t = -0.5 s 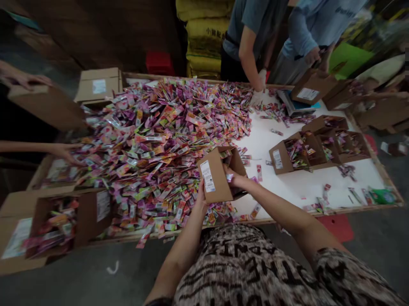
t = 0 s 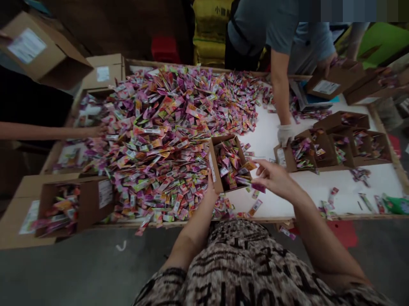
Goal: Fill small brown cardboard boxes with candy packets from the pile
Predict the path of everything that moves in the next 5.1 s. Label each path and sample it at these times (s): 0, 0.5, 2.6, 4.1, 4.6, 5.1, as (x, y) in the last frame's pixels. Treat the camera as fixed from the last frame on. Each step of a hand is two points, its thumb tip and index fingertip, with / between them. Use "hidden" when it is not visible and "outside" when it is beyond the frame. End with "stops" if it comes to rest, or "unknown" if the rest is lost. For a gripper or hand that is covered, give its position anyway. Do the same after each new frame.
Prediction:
small brown cardboard box: (234, 165) (251, 158) (317, 153) stops
brown cardboard box of candy packets: (75, 205) (75, 205) (108, 204) (284, 149) stops
folding brown cardboard box with label: (24, 214) (24, 214) (24, 214) (24, 214) (37, 214) (38, 213)
right hand: (251, 176)/(248, 161) (249, 165)/(247, 154) (112, 216)/(111, 213) unknown

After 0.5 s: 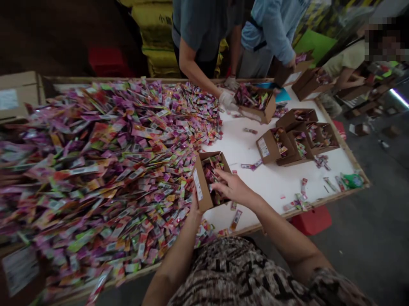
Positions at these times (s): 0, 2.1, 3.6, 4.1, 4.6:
small brown cardboard box: (212, 179) (279, 155) stops
brown cardboard box of candy packets: (20, 272) (34, 281) (249, 158) stops
left hand: (196, 187)/(208, 186) outside (96, 248)/(102, 252) outside outside
right hand: (211, 188)/(209, 173) (34, 304)/(34, 297) unknown

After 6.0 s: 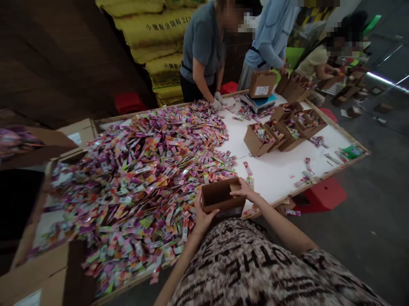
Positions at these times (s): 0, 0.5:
left hand: (216, 209)/(201, 191) (220, 221)/(220, 214)
right hand: (229, 194)/(232, 184) (227, 199)/(229, 192)

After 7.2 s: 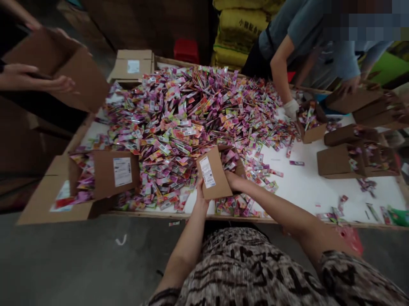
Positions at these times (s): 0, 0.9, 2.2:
folding brown cardboard box with label: (219, 172) (260, 158) (296, 127)
right hand: (216, 186)/(215, 177) (265, 172)/(268, 159) (344, 163)/(344, 161)

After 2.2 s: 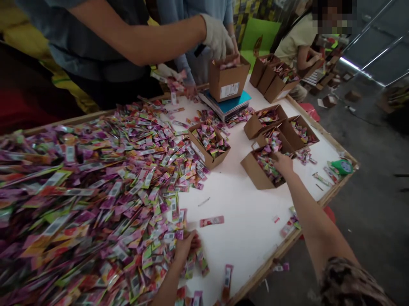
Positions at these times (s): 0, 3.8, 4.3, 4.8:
brown cardboard box of candy packets: hidden hidden (177, 255) (228, 190)
right hand: (273, 161)/(274, 157) outside (220, 248)/(221, 232) (247, 200)/(246, 198)

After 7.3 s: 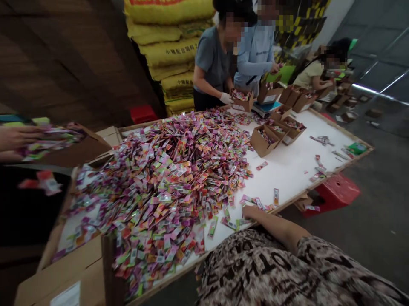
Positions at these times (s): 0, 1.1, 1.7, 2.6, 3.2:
folding brown cardboard box with label: (64, 281) (222, 202) (240, 198) (239, 208) (245, 209)

